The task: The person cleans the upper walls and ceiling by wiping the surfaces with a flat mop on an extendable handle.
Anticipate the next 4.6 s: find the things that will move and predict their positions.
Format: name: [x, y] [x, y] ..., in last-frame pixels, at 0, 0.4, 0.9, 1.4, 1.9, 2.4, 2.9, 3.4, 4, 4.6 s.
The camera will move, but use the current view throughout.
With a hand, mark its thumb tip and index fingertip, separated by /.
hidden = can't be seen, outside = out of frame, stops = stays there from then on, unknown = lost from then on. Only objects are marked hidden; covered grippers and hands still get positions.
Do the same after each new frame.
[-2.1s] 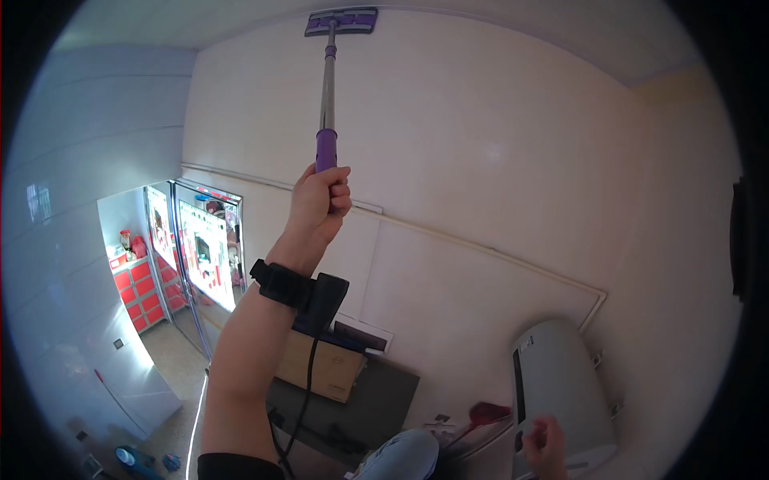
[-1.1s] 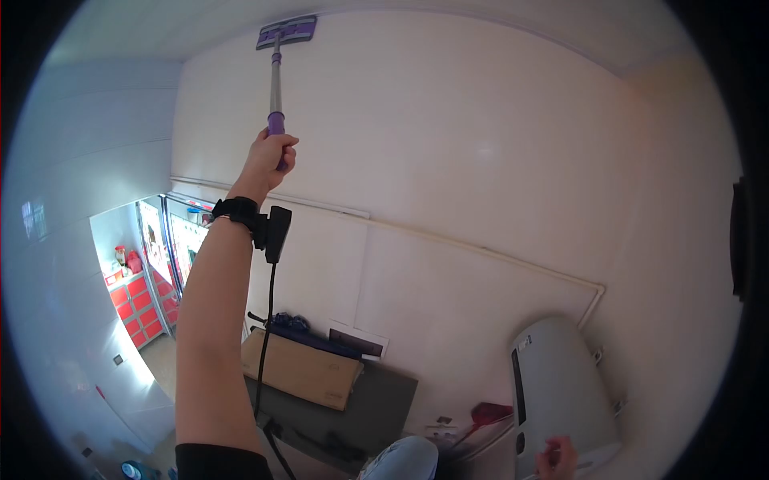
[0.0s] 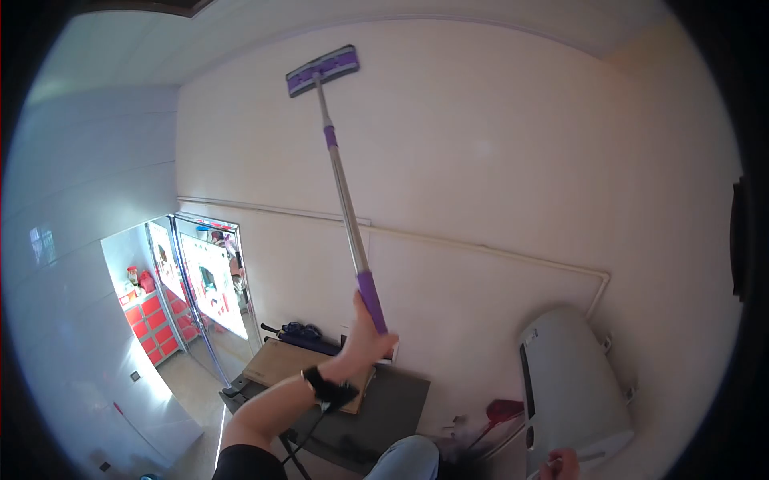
purple flat mop with metal handle: [330, 137] [327, 121] [316, 97] [366, 159] [374, 136] [364, 123] [357, 216] [315, 144] [308, 150] [324, 202]
left hand: [391, 335]/[358, 290] [354, 300]/[334, 253] [338, 237]/[317, 206] [415, 360]/[383, 321] [413, 334]/[384, 290] [425, 312]/[397, 276] [412, 408]/[389, 385] [374, 282]/[352, 260] [369, 282]/[346, 262] [396, 352]/[377, 335]
right hand: [547, 466]/[554, 453] [546, 446]/[550, 436] [569, 458]/[577, 445] [554, 465]/[558, 452] [524, 464]/[531, 455] [531, 473]/[539, 460] [548, 462]/[553, 450] [555, 443]/[558, 431] [569, 444]/[572, 432] [548, 439]/[552, 428]

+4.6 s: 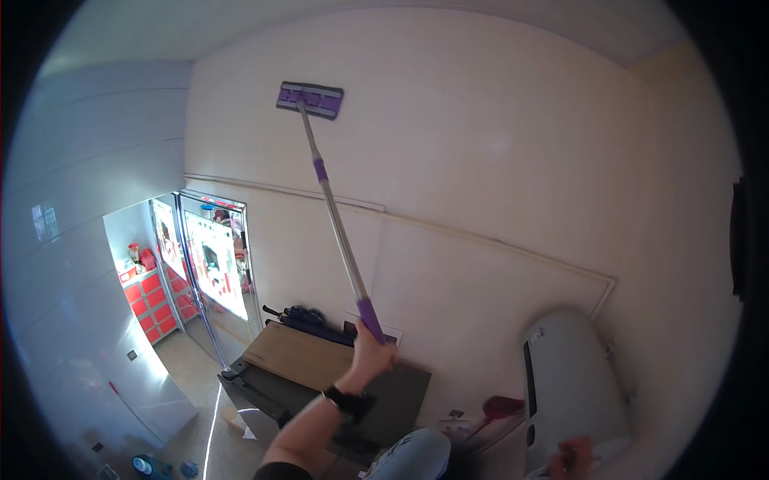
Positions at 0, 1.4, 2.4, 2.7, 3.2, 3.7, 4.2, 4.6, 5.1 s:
purple flat mop with metal handle: [321, 170] [355, 220] [424, 311] [474, 342] [465, 342] [455, 340] [440, 333] [460, 342] [533, 366]
left hand: [394, 346]/[374, 325] [424, 459]/[392, 423] [457, 395]/[435, 379] [500, 432]/[489, 408] [481, 432]/[469, 412] [477, 421]/[465, 403] [460, 416]/[448, 400] [476, 420]/[462, 405] [529, 445]/[517, 426]
right hand: [558, 457]/[564, 445] [382, 399]/[388, 384] outside outside outside outside outside outside outside

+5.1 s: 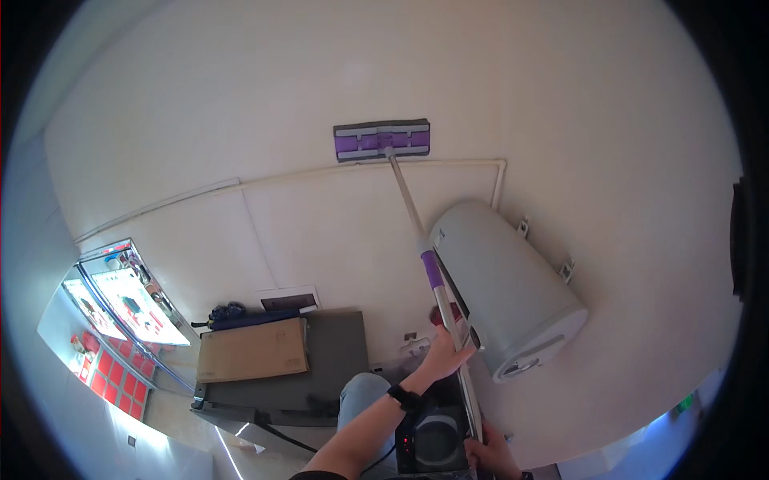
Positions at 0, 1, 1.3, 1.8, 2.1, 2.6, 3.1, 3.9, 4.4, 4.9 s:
purple flat mop with metal handle: [431, 269] [496, 278] [555, 289] [706, 312] hidden hidden hidden hidden hidden hidden
left hand: [471, 347]/[448, 332] [511, 410]/[510, 394] [510, 447]/[518, 430] unknown
right hand: [468, 440]/[472, 434] [473, 460]/[485, 455] [483, 456]/[495, 451] unknown

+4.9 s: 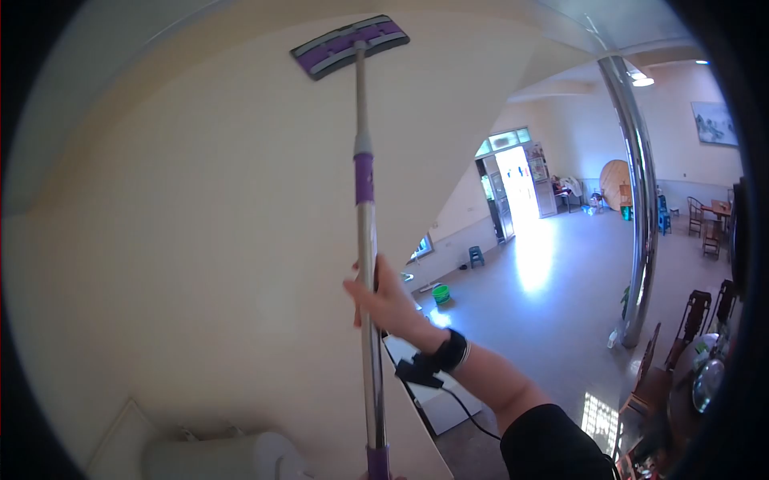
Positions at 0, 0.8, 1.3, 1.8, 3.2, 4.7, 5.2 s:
purple flat mop with metal handle: [364, 179] [435, 165] [435, 199] [435, 229] hidden hidden hidden
left hand: [399, 468]/[391, 475] [323, 447]/[315, 442] unknown
right hand: [357, 263]/[367, 254] [413, 160]/[423, 173] unknown

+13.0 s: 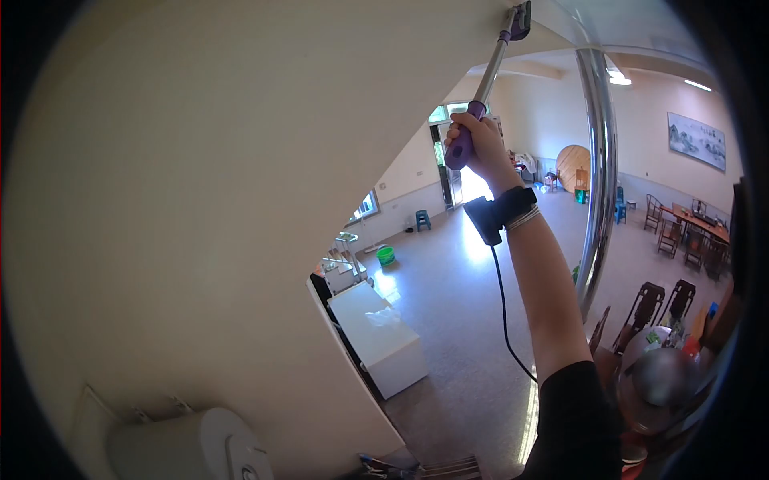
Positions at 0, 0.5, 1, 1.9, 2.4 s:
purple flat mop with metal handle: hidden hidden [512, 160] [449, 374] hidden

